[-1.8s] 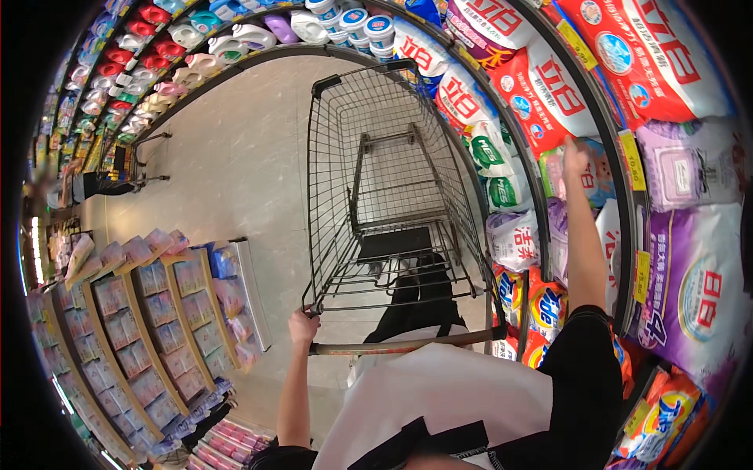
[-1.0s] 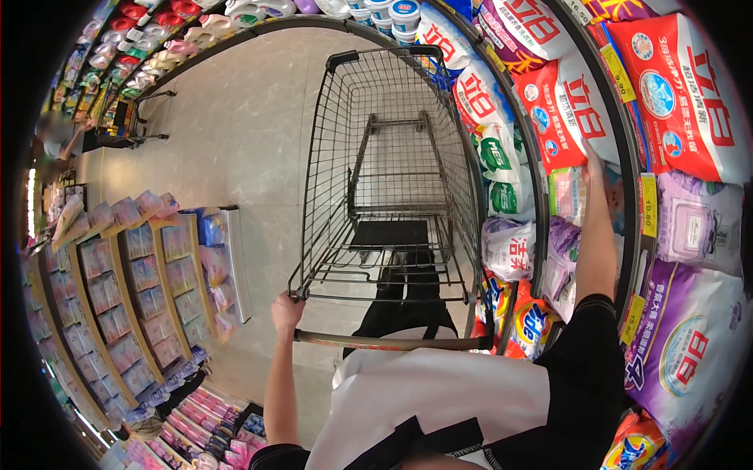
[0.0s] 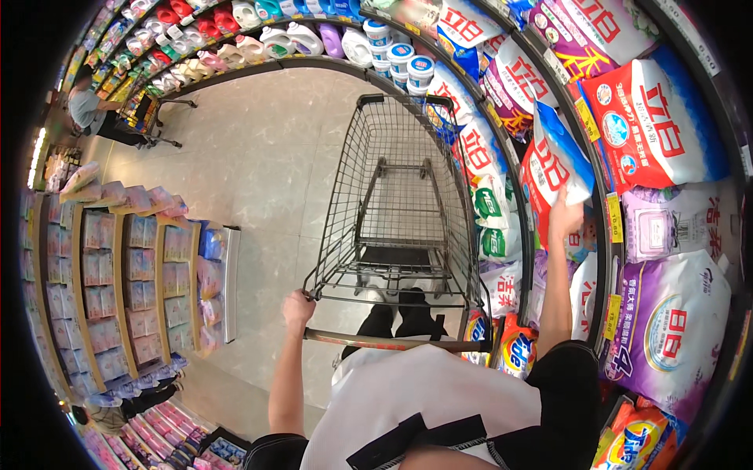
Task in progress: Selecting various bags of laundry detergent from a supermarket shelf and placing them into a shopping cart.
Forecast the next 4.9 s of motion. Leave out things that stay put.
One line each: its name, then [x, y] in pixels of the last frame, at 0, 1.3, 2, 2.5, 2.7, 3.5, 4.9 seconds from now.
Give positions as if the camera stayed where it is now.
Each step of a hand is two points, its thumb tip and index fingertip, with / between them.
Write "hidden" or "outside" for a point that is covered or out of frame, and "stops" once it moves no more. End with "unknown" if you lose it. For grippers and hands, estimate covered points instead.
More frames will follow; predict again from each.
black wire shopping cart: [398, 221] [342, 151] [382, 213] [379, 188] [375, 185] [375, 180] [376, 192]
red, white and blue detergent bag: [555, 167] [385, 245] [445, 190] [418, 129] [421, 130] [421, 125] [416, 185]
left hand: [310, 300]/[306, 295] [321, 272]/[342, 261] [348, 260]/[330, 260] [346, 265]/[330, 264] [345, 264]/[329, 264] [347, 265]/[332, 260] [355, 274]/[337, 268]
right hand: [566, 187]/[574, 194] [417, 324]/[421, 287] [449, 194]/[453, 185] [422, 122]/[422, 120] [425, 120]/[426, 119] [427, 116]/[434, 114] [404, 214]/[402, 214]

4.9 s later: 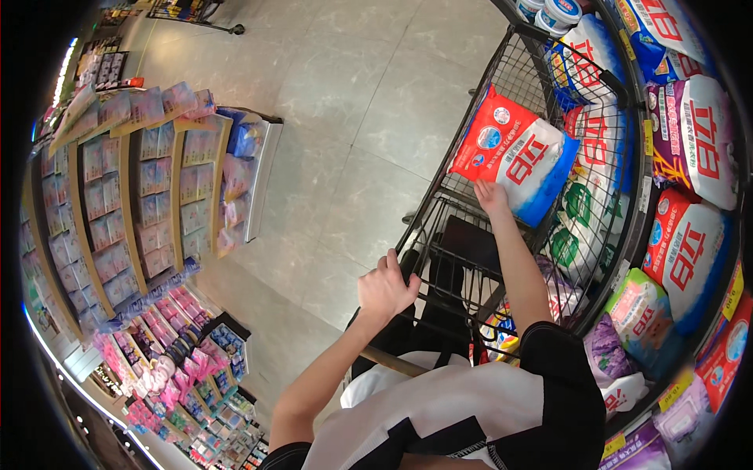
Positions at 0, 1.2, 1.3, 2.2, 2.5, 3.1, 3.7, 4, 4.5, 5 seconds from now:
black wire shopping cart: [485, 206] [500, 173] [500, 173] [484, 159] [498, 181] [504, 208] [504, 213] [505, 219] stops
red, white and blue detergent bag: [515, 154] [519, 144] [523, 136] [523, 114] [526, 120] stops
left hand: [410, 275]/[390, 257] [408, 300]/[387, 271] [408, 300]/[387, 271] [388, 284]/[370, 255] [384, 275]/[367, 246] [386, 248]/[366, 227] [414, 160]/[411, 163] [414, 163]/[411, 166] stops
right hand: [487, 180]/[484, 176] [522, 118]/[526, 104] [525, 112]/[528, 98] [477, 136]/[484, 116] [460, 170]/[466, 147] [559, 246]/[584, 240] [557, 245]/[569, 239] [561, 245]/[566, 240] stops

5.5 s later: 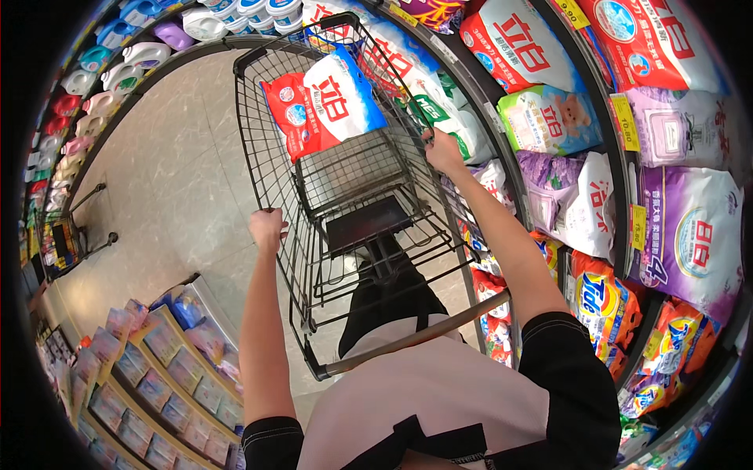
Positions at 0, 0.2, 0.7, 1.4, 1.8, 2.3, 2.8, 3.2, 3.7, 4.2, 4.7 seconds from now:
black wire shopping cart: [353, 181] [352, 178] [353, 178] [351, 182] [352, 180] [350, 182] [352, 178] [349, 181] [342, 186] [322, 174] [327, 173]
white and lavender spouted detergent pouch: [569, 200] [569, 200] [569, 200] [569, 200] [569, 196] [564, 195] [557, 205] [561, 209] [513, 243] [345, 211] [347, 190]
right hand: [430, 145]/[427, 138] [428, 146]/[427, 136] [522, 99]/[542, 97] [566, 200]/[580, 196] [610, 222]/[602, 213] [602, 216]/[591, 203] [598, 234]/[584, 232] [611, 230]/[609, 245] [635, 232]/[611, 256] [381, 204]/[388, 232] [371, 191]/[386, 203]

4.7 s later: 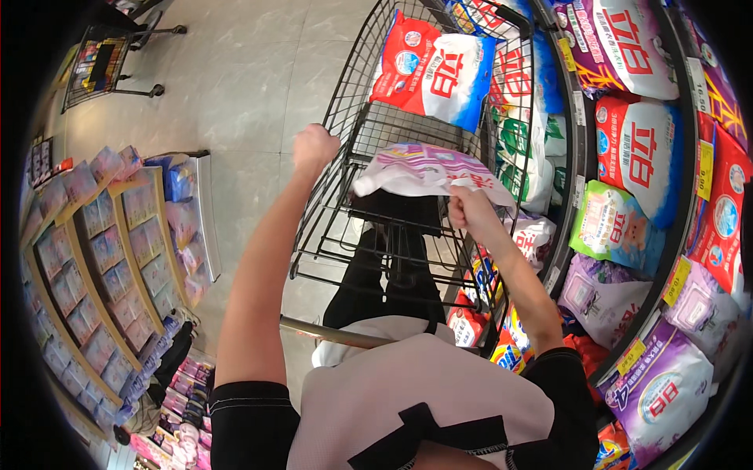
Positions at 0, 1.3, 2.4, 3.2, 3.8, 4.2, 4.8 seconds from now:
black wire shopping cart: [412, 139] [410, 146] [400, 166] [398, 166] [405, 163] [402, 161] [416, 159]
white and lavender spouted detergent pouch: [433, 173] [477, 159] [402, 132] [406, 139] [414, 143] [411, 136] [419, 137]
right hand: [453, 188]/[460, 208] [502, 175]/[513, 182] [370, 141]/[373, 131] [439, 137]/[449, 138] [453, 155]/[474, 153] [421, 152]/[427, 133] [384, 162]/[383, 155]

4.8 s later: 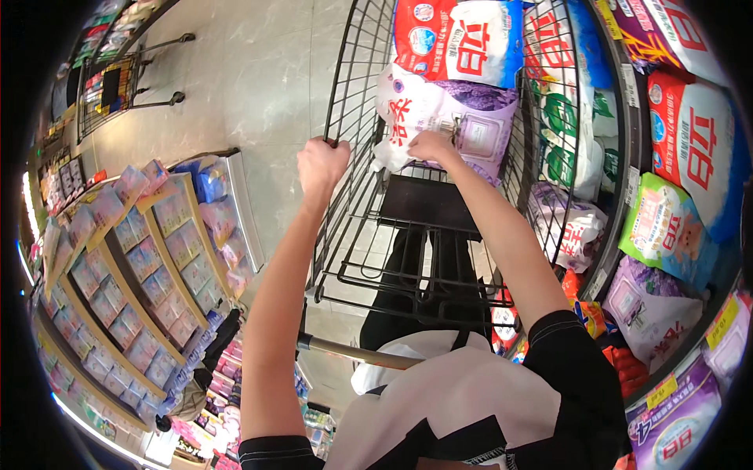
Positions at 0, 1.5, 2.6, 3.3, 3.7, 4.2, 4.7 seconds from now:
black wire shopping cart: [441, 153] [428, 195] [459, 269] [453, 280] [448, 278] [447, 274] [449, 272]
white and lavender spouted detergent pouch: [445, 123] [431, 141] stops
left hand: [337, 148]/[330, 153] [337, 164]/[331, 173] [372, 254]/[369, 255] [370, 268]/[367, 265] [368, 264]/[366, 264] [366, 260]/[363, 259] [361, 259]/[363, 257]
right hand: [409, 155]/[408, 145] [511, 239]/[514, 240] [532, 286]/[533, 286] [523, 295]/[526, 296] [516, 296]/[523, 296] [515, 295]/[525, 293] [517, 291]/[526, 290]

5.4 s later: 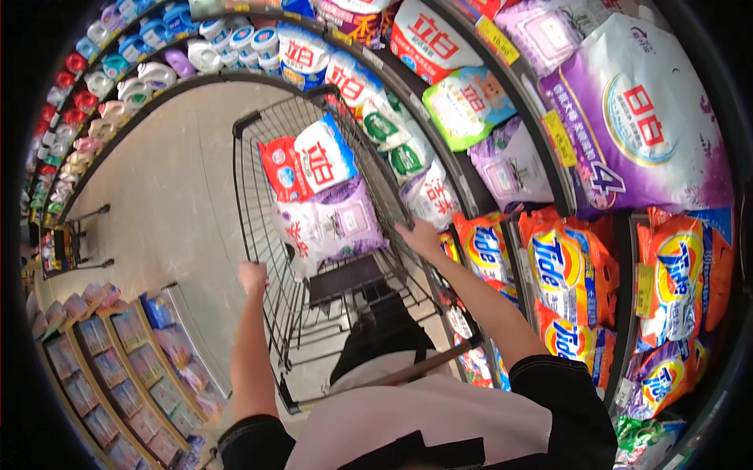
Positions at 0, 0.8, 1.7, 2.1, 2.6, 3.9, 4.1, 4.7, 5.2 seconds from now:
blue and green teddy bear detergent bag: [468, 105] [470, 107] [469, 106] [469, 132] [396, 125] [344, 204] [341, 208] [298, 169] [292, 151]
right hand: [399, 226]/[411, 229] [484, 119]/[507, 133] [479, 119]/[487, 132] [497, 144]/[496, 157] [471, 145]/[457, 153] [371, 232]/[372, 225] [368, 234]/[370, 226] [314, 200]/[318, 195] [286, 171]/[285, 170]

